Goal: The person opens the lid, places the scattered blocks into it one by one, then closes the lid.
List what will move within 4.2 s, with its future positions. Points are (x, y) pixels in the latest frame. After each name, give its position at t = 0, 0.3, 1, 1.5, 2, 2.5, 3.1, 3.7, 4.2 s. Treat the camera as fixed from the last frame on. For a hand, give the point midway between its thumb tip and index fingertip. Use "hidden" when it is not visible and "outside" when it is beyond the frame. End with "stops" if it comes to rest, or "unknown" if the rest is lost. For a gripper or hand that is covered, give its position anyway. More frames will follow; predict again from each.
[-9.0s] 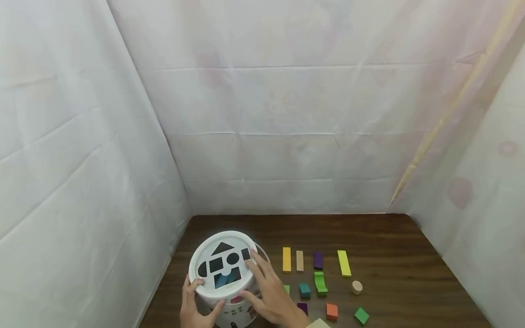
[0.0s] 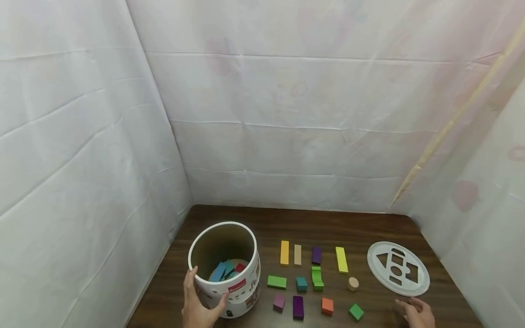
right hand: (406, 305) (407, 307) (400, 307) (367, 313) (332, 309) (310, 302) (296, 298) (289, 295) (282, 296)

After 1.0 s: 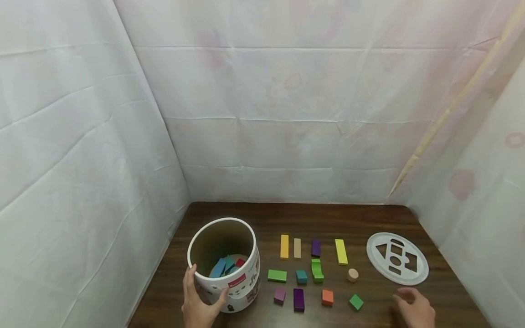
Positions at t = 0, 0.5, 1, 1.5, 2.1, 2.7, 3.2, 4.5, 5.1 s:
right hand: (399, 297) (366, 303) (332, 301) (310, 294) (296, 291) (289, 288) (282, 289) (279, 307) (280, 298)

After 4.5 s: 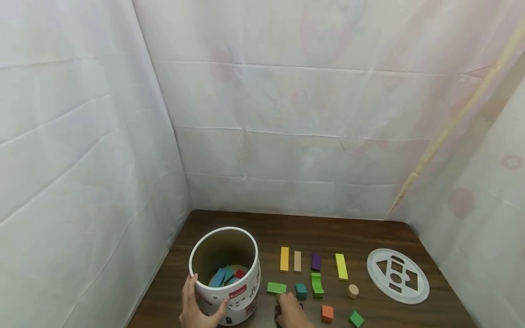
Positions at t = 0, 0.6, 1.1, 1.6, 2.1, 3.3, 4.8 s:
magenta cube block: (278, 310) (281, 304) (280, 298) (279, 289) (277, 275) (251, 254) (235, 267)
right hand: (278, 321) (279, 311) (277, 306) (274, 294) (271, 279) (244, 259) (241, 263)

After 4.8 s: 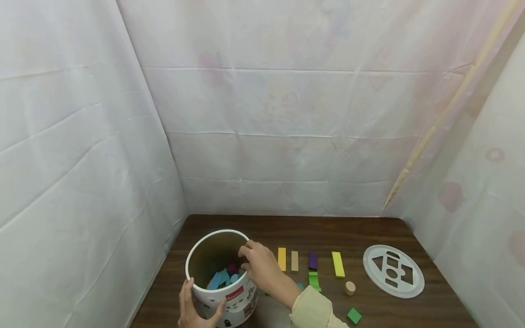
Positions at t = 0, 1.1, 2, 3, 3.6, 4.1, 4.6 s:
right hand: (238, 264) (248, 269) (274, 283) (288, 301) (290, 313) (291, 324) (292, 325)

